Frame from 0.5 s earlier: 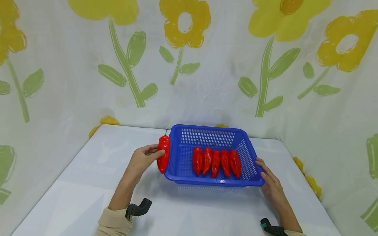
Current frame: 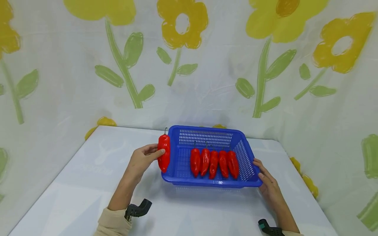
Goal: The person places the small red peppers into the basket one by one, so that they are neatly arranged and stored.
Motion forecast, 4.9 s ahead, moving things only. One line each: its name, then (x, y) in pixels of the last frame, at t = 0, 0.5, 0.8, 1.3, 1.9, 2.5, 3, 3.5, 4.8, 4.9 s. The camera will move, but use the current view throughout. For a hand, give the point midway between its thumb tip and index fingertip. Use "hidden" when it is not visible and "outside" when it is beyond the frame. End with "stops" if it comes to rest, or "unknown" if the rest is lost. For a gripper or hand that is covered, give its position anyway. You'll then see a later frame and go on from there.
small red pepper: (164, 152) (170, 149) (172, 149) (175, 149) (177, 151) (178, 151) (181, 153) (183, 151) (185, 153) (185, 154)
left hand: (159, 148) (166, 145) (168, 145) (171, 145) (172, 146) (175, 147) (178, 149) (181, 148) (184, 153) (184, 154)

